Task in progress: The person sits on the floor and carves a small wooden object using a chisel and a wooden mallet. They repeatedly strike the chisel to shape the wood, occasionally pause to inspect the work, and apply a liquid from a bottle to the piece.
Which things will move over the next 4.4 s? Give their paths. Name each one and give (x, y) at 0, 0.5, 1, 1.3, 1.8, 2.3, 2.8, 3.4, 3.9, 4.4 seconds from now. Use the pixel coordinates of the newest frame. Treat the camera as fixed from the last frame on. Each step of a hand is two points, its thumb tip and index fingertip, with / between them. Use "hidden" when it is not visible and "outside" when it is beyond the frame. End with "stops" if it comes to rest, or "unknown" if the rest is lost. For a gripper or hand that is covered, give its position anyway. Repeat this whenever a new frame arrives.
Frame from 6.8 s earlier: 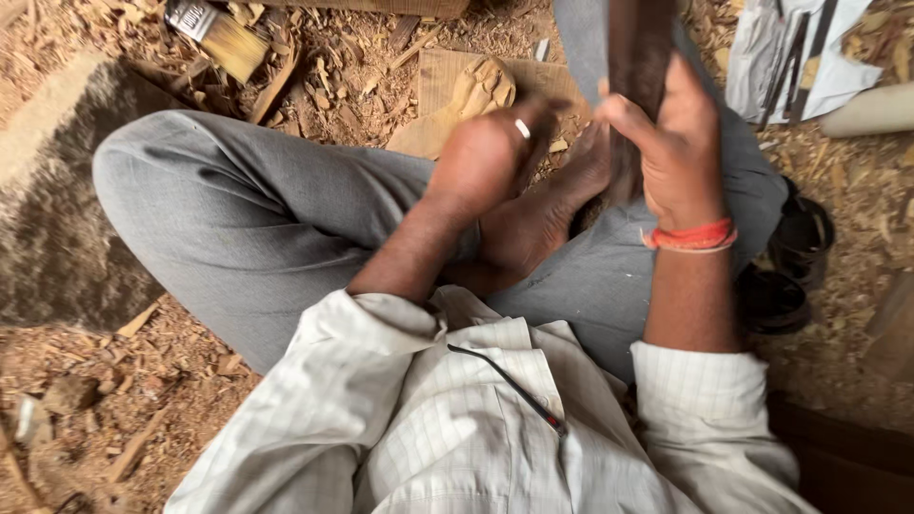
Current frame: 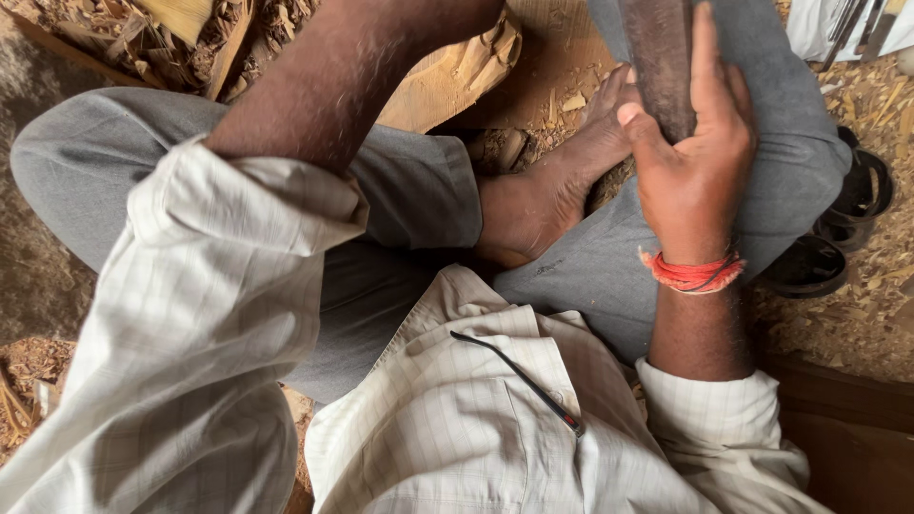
dark wooden mallet stick: (661, 71) (721, 63) (654, 68) (617, 103) (532, 150) (511, 172) stops
steel chisel with tan band: hidden hidden outside (561, 3) outside outside outside outside outside outside
white wrapper holding flat chisels: (850, 29) (850, 29) (850, 29) (850, 29) (850, 29) (850, 29) (831, 0) outside outside outside
right hand: (645, 107)/(723, 17) (661, 107)/(752, 12) (613, 138)/(700, 65) (600, 151)/(636, 98) (523, 166)/(555, 148) (757, 39)/(776, 20) (760, 3)/(760, 7) outside outside outside

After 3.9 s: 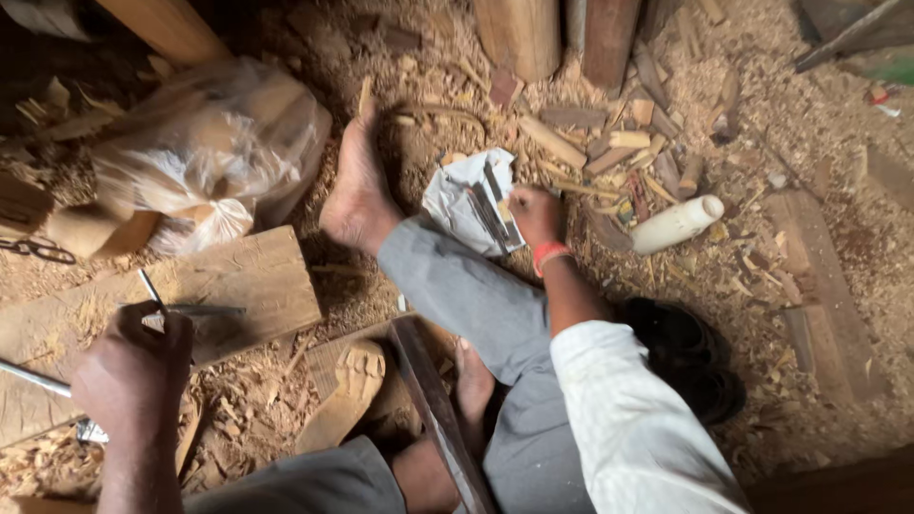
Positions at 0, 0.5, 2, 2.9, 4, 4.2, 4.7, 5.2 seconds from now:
steel chisel with tan band: (157, 304) (182, 301) stops
bunch of small dark chisels: hidden hidden hidden hidden (490, 206) (381, 345) (363, 399) (345, 367)
left hand: (172, 312)/(155, 319) (196, 308)/(169, 311) (263, 330)/(255, 312) (283, 341)/(278, 318) (294, 334)/(298, 311) (349, 346)/(364, 320) (340, 372)/(359, 359) (319, 359)/(334, 347)
right hand: (507, 203)/(507, 198) (481, 197)/(474, 185) (477, 242)/(497, 228) (496, 203)/(486, 209) (488, 210)/(489, 220) (385, 349)/(392, 338) (365, 427)/(359, 405) (385, 403)/(370, 378)

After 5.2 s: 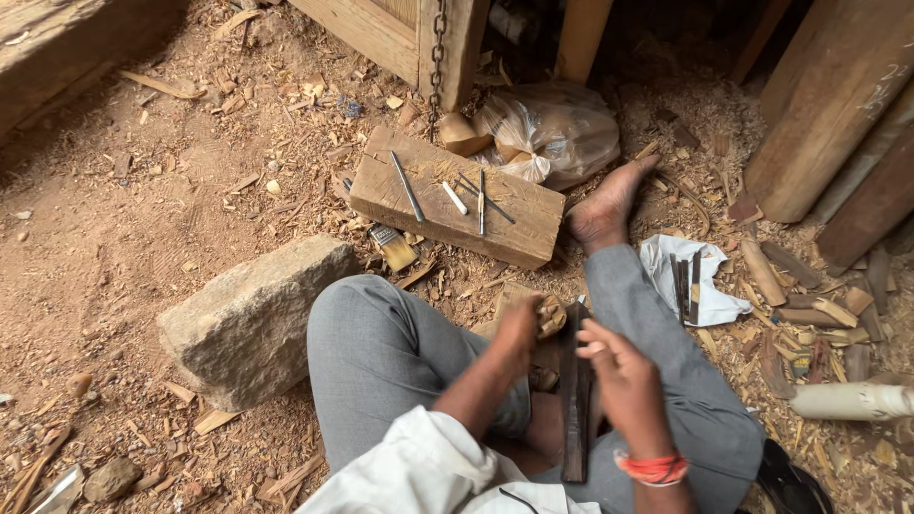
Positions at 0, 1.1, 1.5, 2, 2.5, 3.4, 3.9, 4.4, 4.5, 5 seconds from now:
cream plastic bottle: (854, 401) (854, 401) (854, 401) (854, 401) (881, 395) (766, 330) (755, 351) (762, 335) (770, 346) (776, 331)
bunch of small dark chisels: (543, 311) (480, 190) (455, 142) stops
left hand: (532, 291)/(542, 294) (453, 145)/(461, 135) (454, 132)/(463, 120) (482, 149)/(489, 146) (522, 272)/(528, 268) (540, 287)/(544, 284) (541, 291)/(540, 288) (543, 292)/(542, 290) (542, 292)/(541, 289) (542, 308)/(540, 300)
right hand: (593, 346)/(588, 325) (619, 341)/(613, 331) (649, 340)/(646, 328) (811, 413)/(855, 432) (819, 405)/(858, 423) (729, 346)/(746, 340) (717, 379)/(747, 360) (723, 368)/(749, 352) (726, 369)/(751, 352) (750, 367)/(769, 348)

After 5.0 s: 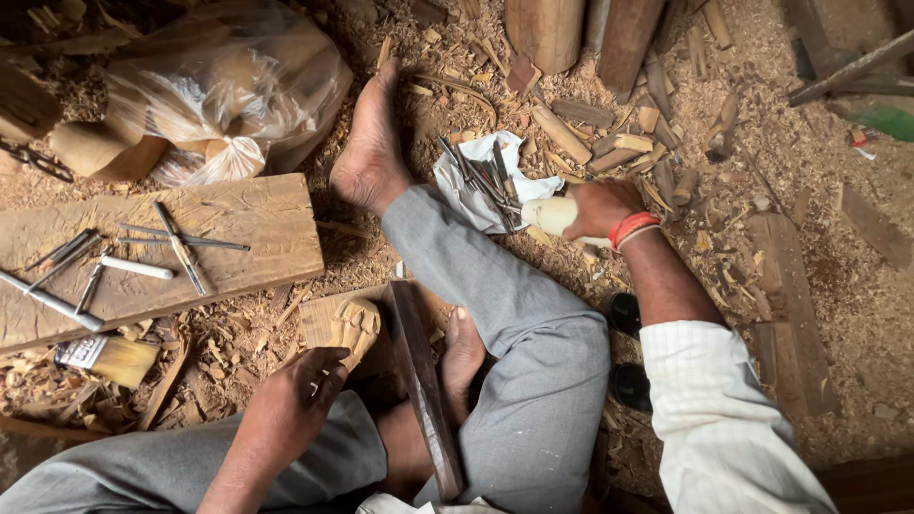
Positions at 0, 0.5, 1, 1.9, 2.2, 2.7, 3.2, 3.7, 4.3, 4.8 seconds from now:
cream plastic bottle: (563, 218) (551, 254) (551, 254) (551, 254) (551, 254) (551, 254) (551, 254) (555, 249) (598, 259) (494, 317)
long dark thin chisel: hidden hidden hidden hidden hidden (349, 356) (22, 331) outside stops
left hand: (341, 374)/(338, 357) (345, 382)/(343, 358) (346, 381)/(345, 355) (351, 389)/(351, 363) (354, 399)/(350, 378) (337, 375)/(356, 354) (49, 352)/(52, 368) outside (179, 331)/(181, 318) (424, 405)/(393, 330)
right hand: (570, 240)/(575, 207) (525, 210)/(531, 195) (481, 173)/(480, 165) (493, 182)/(503, 178) (513, 156)/(518, 162) (367, 378)/(357, 376) (445, 348)/(435, 332) (542, 258)/(552, 218) (580, 272)/(584, 233) (455, 354)/(500, 280)

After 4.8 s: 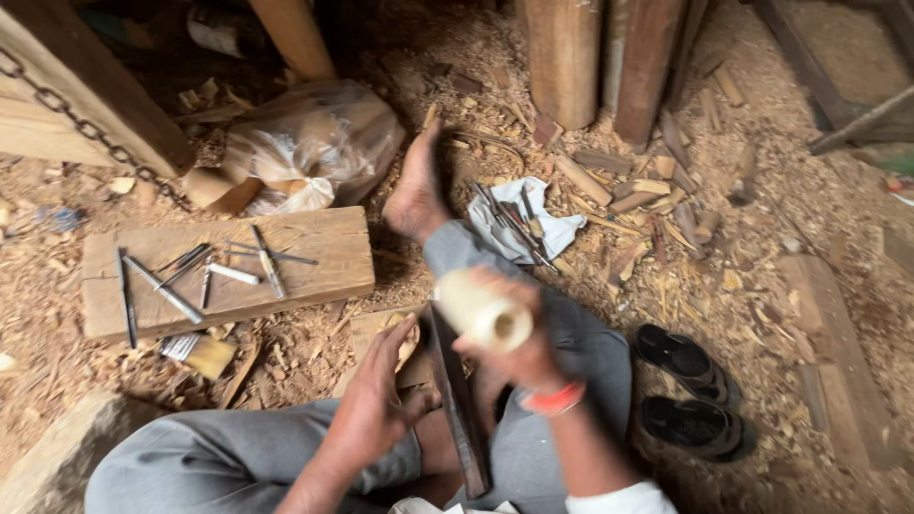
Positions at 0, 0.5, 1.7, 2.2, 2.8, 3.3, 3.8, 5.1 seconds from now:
cream plastic bottle: (483, 310) (358, 369) (364, 392) (368, 384) (377, 361) (367, 352) (365, 353) (378, 343)
steel twist drill bit: hidden hidden (432, 370) (424, 375) (402, 361) hidden hidden hidden
left hand: (426, 395)/(403, 326) (388, 387)/(346, 335) (386, 402)/(356, 355) (378, 395)/(357, 353) (386, 381)/(361, 327) (390, 370)/(354, 319) (386, 370)/(354, 318) (398, 372)/(370, 313)
right hand: (453, 347)/(490, 282) (519, 220)/(524, 216) (484, 365)/(468, 347) (482, 375)/(472, 365) (411, 385)/(398, 367) (536, 243)/(541, 242) (539, 252)/(545, 250) (509, 231)/(517, 231)

